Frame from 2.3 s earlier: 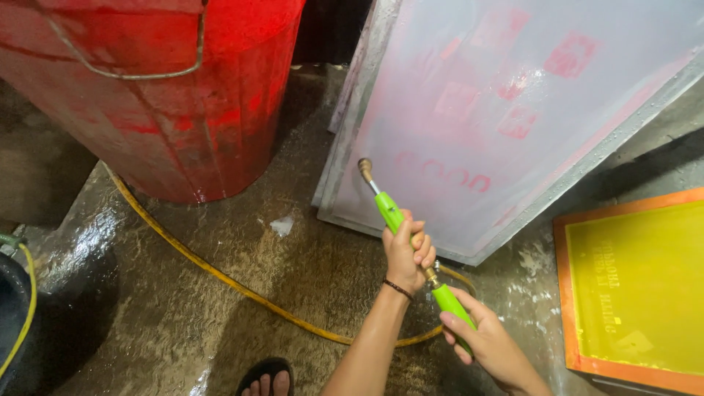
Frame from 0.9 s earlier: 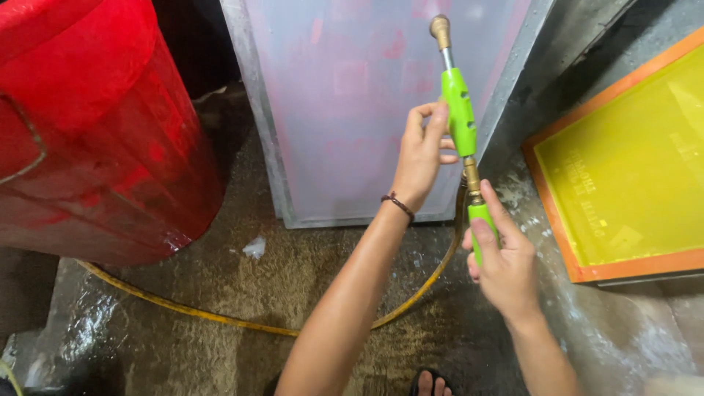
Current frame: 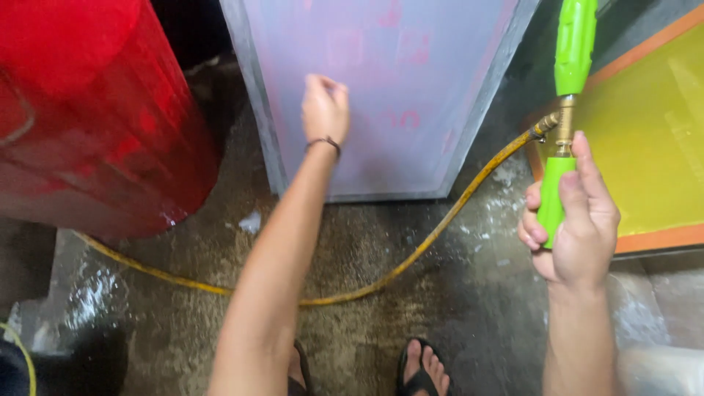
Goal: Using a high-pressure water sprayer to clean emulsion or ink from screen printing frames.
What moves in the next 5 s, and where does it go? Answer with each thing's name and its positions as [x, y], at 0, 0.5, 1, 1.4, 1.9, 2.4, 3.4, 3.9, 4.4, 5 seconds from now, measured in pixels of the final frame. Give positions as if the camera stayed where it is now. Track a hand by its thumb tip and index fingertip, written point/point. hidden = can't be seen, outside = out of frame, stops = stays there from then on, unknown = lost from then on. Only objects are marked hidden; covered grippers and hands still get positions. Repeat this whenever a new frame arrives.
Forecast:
green and brass spray wand: [569, 93] [567, 40] [402, 48] [557, 150] [511, 226] [469, 234] [306, 173] [301, 184] [295, 198] [352, 199]
grey printing screen with small pink marks: [374, 72] [374, 72] [374, 72] [374, 72] [374, 72] [374, 72] [374, 72] [433, 56] [629, 137] outside
left hand: [338, 88]/[330, 89] outside [242, 4]/outside [239, 30]/[233, 15] [250, 28]/outside [254, 62]/[241, 25] [308, 109]/[314, 148] unknown
right hand: [568, 174]/[584, 135] [557, 129]/[580, 82] [432, 141]/[437, 88] [561, 217]/[572, 178] [549, 287]/[539, 249] [509, 287]/[495, 250] [535, 29]/[576, 34] [565, 20]/[528, 34] outside [680, 281]/[699, 287]

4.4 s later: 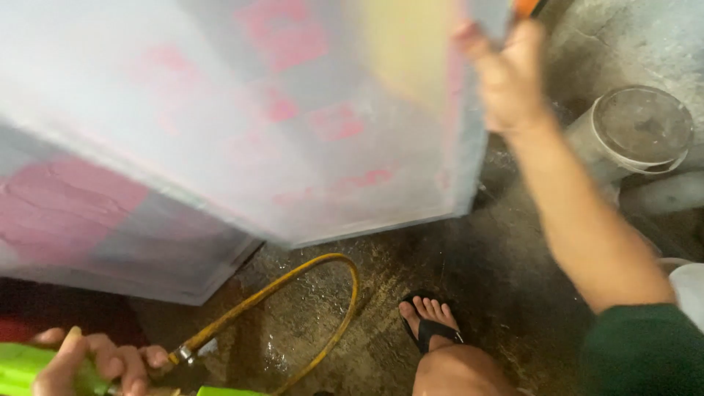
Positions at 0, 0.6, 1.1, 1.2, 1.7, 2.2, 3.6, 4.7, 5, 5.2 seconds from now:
green and brass spray wand: [116, 389] [160, 343] [128, 292] [128, 285] [200, 253] [207, 208] [252, 208] [267, 229] [272, 254] [276, 251]
grey printing screen with small pink marks: [286, 105] [465, 54] outside outside outside [308, 148] stops
left hand: [82, 340]/[54, 336] [123, 287]/[104, 287] [152, 259]/[141, 268] [158, 253]/[146, 263] [171, 207]/[169, 223] [141, 176]/[152, 182] [81, 294]/[20, 295] [101, 283]/[30, 286] [103, 281]/[31, 283] [106, 279]/[36, 279]
right hand: [459, 24]/[459, 17] [506, 102]/[522, 94] outside outside outside outside [317, 243]/[284, 198] [333, 256]/[297, 219] [332, 272]/[299, 239] [330, 268]/[301, 241]

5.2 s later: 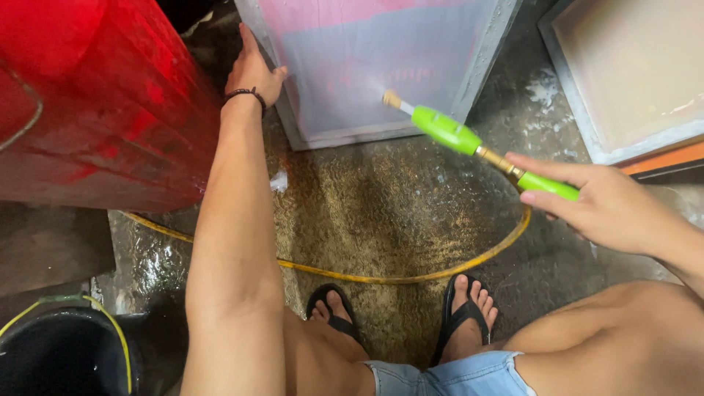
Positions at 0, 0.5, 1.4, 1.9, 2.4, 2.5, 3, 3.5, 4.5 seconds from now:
green and brass spray wand: [479, 150] [489, 149] [448, 216] [453, 217] [477, 214] [483, 214] [517, 208] [543, 202] [549, 227]
left hand: [283, 67]/[240, 22] [277, 70]/[243, 23] [261, 89]/[244, 63] [272, 91]/[254, 75] [271, 93]/[253, 70] [271, 93]/[249, 71] [274, 92]/[252, 70] [376, 123]/[376, 124] [416, 200]/[389, 200]
right hand: [527, 198]/[506, 158] [536, 195]/[517, 158] [485, 255]/[481, 234] [486, 258]/[482, 237] [507, 258]/[505, 235] [513, 258]/[509, 236] [542, 254]/[540, 231] [559, 252]/[557, 231] [568, 271]/[562, 248]

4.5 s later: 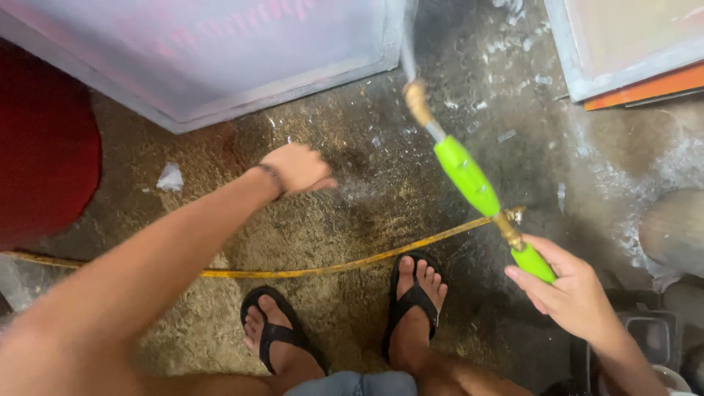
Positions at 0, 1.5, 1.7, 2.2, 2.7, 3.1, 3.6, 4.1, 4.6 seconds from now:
green and brass spray wand: [496, 215] [301, 225] [264, 216] [260, 192] [276, 195] [320, 157] [391, 143] [482, 143] [447, 166]
left hand: [337, 187]/[304, 188] [244, 258]/[221, 272] [245, 259]/[225, 272] [234, 264]/[222, 270] [231, 267]/[220, 272] stops
right hand: [513, 275]/[509, 242] [353, 273]/[329, 227] [327, 278]/[298, 226] [333, 272]/[304, 208] [344, 273]/[316, 211] [377, 252]/[365, 177] [430, 248]/[437, 170] [496, 251]/[519, 178] [473, 266]/[482, 196]

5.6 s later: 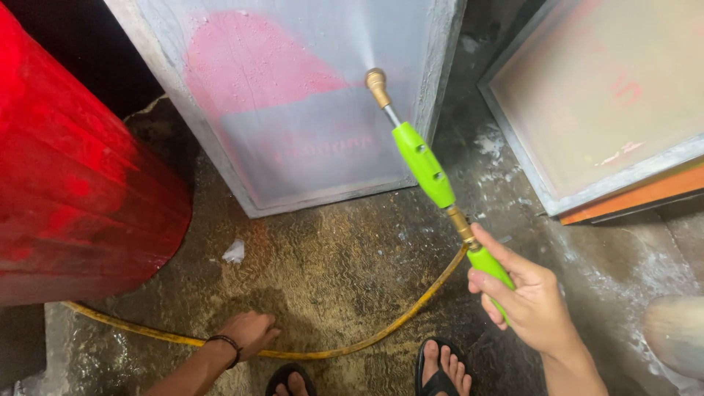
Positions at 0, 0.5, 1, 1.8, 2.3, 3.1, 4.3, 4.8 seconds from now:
green and brass spray wand: [450, 207] [416, 180] [528, 122] [439, 137] [342, 186] [447, 153] [320, 251] [346, 227]
right hand: [475, 280]/[478, 229] [450, 259]/[449, 204] [531, 221]/[557, 158] [462, 237]/[472, 168] [395, 275]/[385, 211] [471, 247]/[481, 180] [375, 308]/[358, 260] [394, 293]/[382, 240]

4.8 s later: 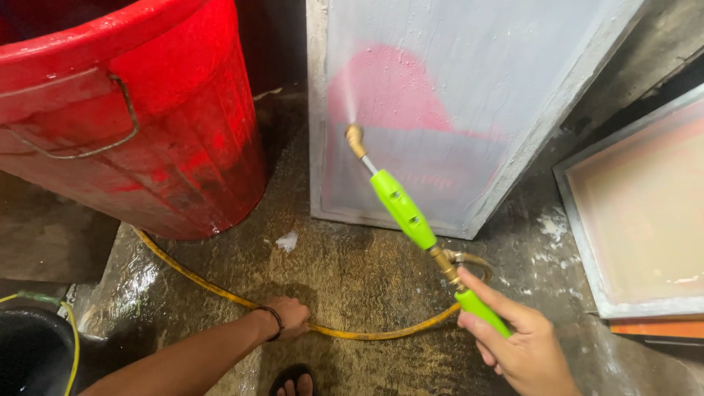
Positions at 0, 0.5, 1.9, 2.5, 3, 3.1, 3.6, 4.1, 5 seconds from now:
green and brass spray wand: [432, 247] [468, 235] [475, 282] [449, 264] [582, 232] [607, 229] [628, 221] [500, 211] [568, 230]
right hand: [463, 321]/[463, 270] [495, 316]/[498, 263] [498, 354]/[500, 309] [474, 337]/[476, 290] [582, 323]/[607, 274] [600, 321]/[628, 273] [611, 315]/[644, 266] [517, 302]/[531, 251] [570, 313]/[590, 267]

